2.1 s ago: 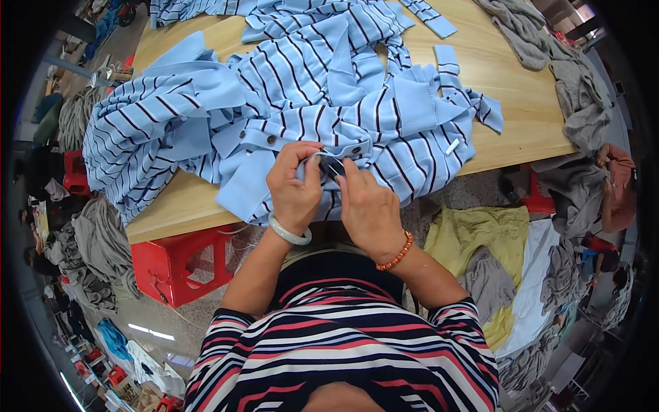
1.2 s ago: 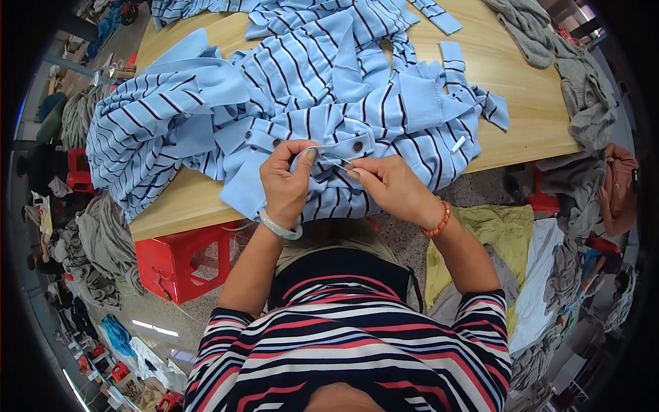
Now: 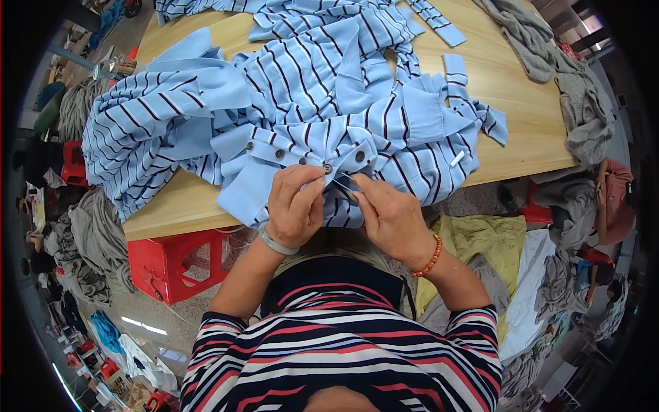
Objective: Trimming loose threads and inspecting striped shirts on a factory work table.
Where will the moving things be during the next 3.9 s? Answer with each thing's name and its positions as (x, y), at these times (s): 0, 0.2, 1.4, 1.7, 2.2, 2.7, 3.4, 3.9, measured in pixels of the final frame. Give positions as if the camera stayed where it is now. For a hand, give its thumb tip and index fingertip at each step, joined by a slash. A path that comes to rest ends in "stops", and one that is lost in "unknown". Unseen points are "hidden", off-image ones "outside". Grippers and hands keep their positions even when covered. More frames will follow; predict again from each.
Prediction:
metal thread snips with black tip: (344, 182) (347, 183) (328, 177) (330, 178) (328, 183) (322, 178) (321, 177) (336, 190)
left hand: (317, 183)/(322, 176) (322, 181)/(323, 168) (306, 164)/(308, 158) (314, 168)/(316, 163) (315, 178)/(320, 168) (308, 170)/(310, 162) (302, 164)/(302, 157) (295, 158)/(295, 154)
right hand: (360, 197)/(358, 180) (359, 195)/(356, 179) (339, 190)/(342, 177) (340, 189)/(343, 176) (335, 189)/(336, 175) (329, 185)/(327, 173) (330, 184)/(330, 172) (344, 204)/(348, 189)

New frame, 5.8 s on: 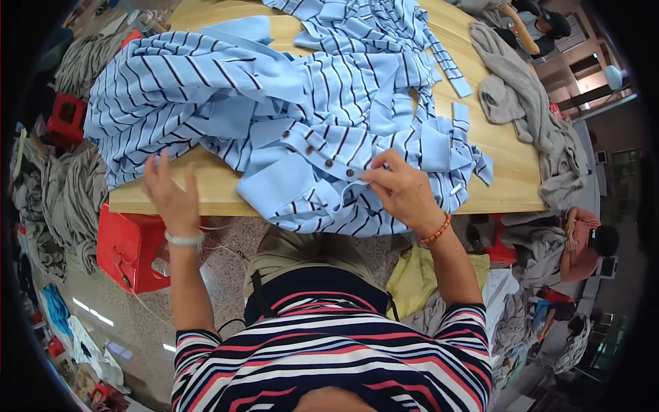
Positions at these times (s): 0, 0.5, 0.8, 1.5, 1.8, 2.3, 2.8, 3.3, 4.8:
light blue striped shirt with dark buttons: (371, 170) (383, 194) (384, 177) (382, 174) (380, 172) (382, 172) (379, 169) (380, 173) (366, 174)
metal thread snips with black tip: hidden (174, 185) (174, 185) (174, 185) (174, 185) (174, 185) (174, 185) (174, 185) (358, 197)
left hand: (186, 172)/(164, 154) (357, 191)/(359, 189) (352, 205)/(353, 200) (343, 176)/(350, 176) (354, 182)/(355, 183) (354, 199)/(354, 204) (346, 197)/(345, 199) (336, 213)/(333, 208) (324, 191)/(326, 189)
right hand: (377, 181)/(368, 174) (376, 174)/(375, 179) (366, 202)/(364, 196) (377, 219)/(372, 212) (372, 211)/(369, 203) (372, 204)/(369, 187) (373, 199)/(367, 192) (370, 199)/(377, 199) (360, 210)/(353, 192)

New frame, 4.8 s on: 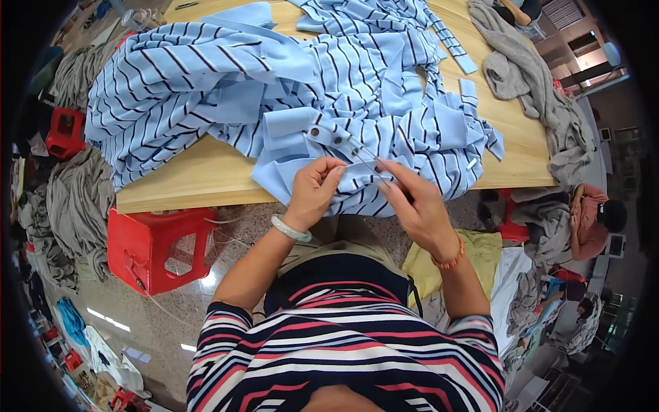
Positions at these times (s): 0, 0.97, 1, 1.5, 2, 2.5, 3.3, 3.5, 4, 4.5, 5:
light blue striped shirt with dark buttons: (383, 151) (393, 156) (394, 156) (393, 156) (387, 158) (384, 159) (383, 160) (383, 160) (385, 160) (378, 159) (374, 161)
metal thread snips with black tip: (379, 173) (357, 190) (357, 189) (365, 190) (360, 206) (338, 207) (338, 204) (334, 203) (328, 197) (343, 196) (316, 213)
left hand: (341, 171)/(343, 169) (340, 182)/(343, 176) (341, 182)/(344, 176) (321, 180)/(321, 172) (284, 197)/(284, 177) (305, 202)/(305, 194) (312, 197)/(310, 192) (311, 198)/(310, 193) (305, 197)/(306, 192) (276, 188)/(274, 175) (279, 203)/(281, 198)
right hand: (381, 188)/(372, 169) (364, 200)/(355, 202) (362, 200)/(354, 202) (381, 209)/(378, 202) (379, 224)/(377, 212) (355, 222)/(355, 214) (353, 217)/(355, 207) (348, 215)/(349, 205) (338, 207)/(333, 205) (362, 211)/(358, 202) (341, 226)/(339, 212)

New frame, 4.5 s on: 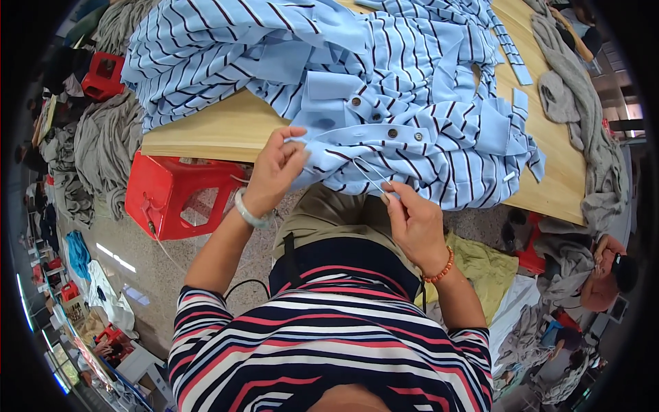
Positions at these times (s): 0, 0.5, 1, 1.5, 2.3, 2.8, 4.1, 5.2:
light blue striped shirt with dark buttons: (416, 146) (412, 148) (411, 146) (414, 146) (411, 134) (407, 145) (445, 137) (439, 143)
metal thread snips with black tip: (373, 175) (340, 187) (327, 179) (321, 175) (243, 118) (236, 107) stops
left hand: (305, 154)/(306, 141) (305, 170)/(309, 165) (307, 169)/(305, 162) (303, 173)/(299, 164) (310, 170)/(309, 162) (292, 161)/(291, 157) (370, 150)/(371, 149) (358, 169)/(342, 173)
right hand: (389, 196)/(386, 186) (364, 206)/(365, 192) (346, 200)/(350, 182) (334, 191)/(333, 184) (266, 121)/(266, 116) (365, 122)/(359, 118) (383, 190)/(386, 180) (378, 180)/(380, 173)

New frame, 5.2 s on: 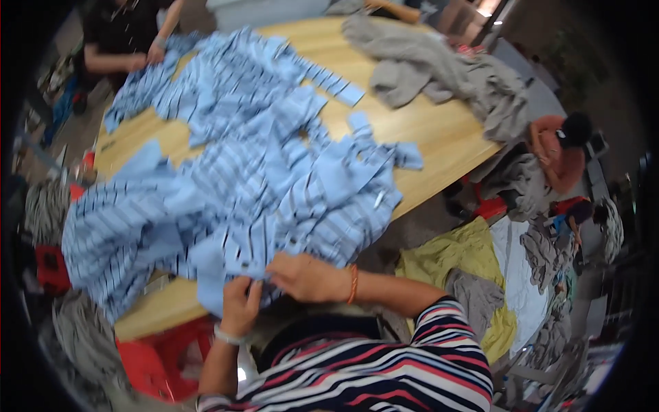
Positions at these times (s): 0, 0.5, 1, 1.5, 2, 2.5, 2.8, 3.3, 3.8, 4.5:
light blue striped shirt with dark buttons: (304, 221) (295, 233) (291, 236) (292, 236) (296, 236) (291, 232) (296, 237) (294, 236) (284, 247) (285, 241)
left hand: (259, 283)/(251, 291) (266, 277)/(266, 281) (256, 301)/(256, 296) (268, 307)/(271, 295) (248, 292)/(248, 286) (258, 297)/(255, 292) (259, 293)/(254, 300) (255, 290)/(252, 290) (252, 313)/(249, 307) (236, 284)/(247, 285)
right hand: (275, 282)/(274, 276) (283, 270)/(274, 267) (268, 288)/(256, 283) (281, 302)/(272, 299) (265, 301)/(256, 293) (267, 292)/(256, 279) (277, 291)/(264, 284) (271, 282)/(267, 279) (258, 303)/(248, 297) (274, 311)/(264, 311)

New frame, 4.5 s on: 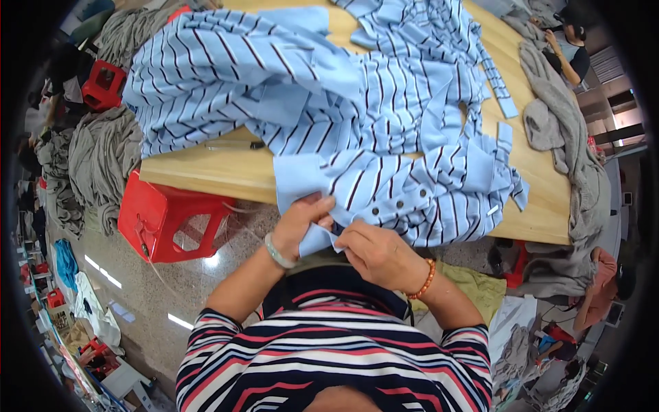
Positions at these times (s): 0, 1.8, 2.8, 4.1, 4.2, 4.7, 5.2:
light blue striped shirt with dark buttons: (409, 194) (405, 196) (406, 201) (469, 259) (485, 275) hidden hidden
left hand: (326, 198)/(335, 206) (326, 219)/(319, 227) (311, 229)/(315, 226) (316, 169)/(309, 133) (287, 164)/(276, 135) (269, 179)/(261, 154) (275, 173)/(266, 153)
right hand: (352, 249)/(345, 244) (350, 223)/(341, 214) (355, 224)/(357, 212) (483, 294)/(498, 258) (495, 295)/(511, 265) unknown

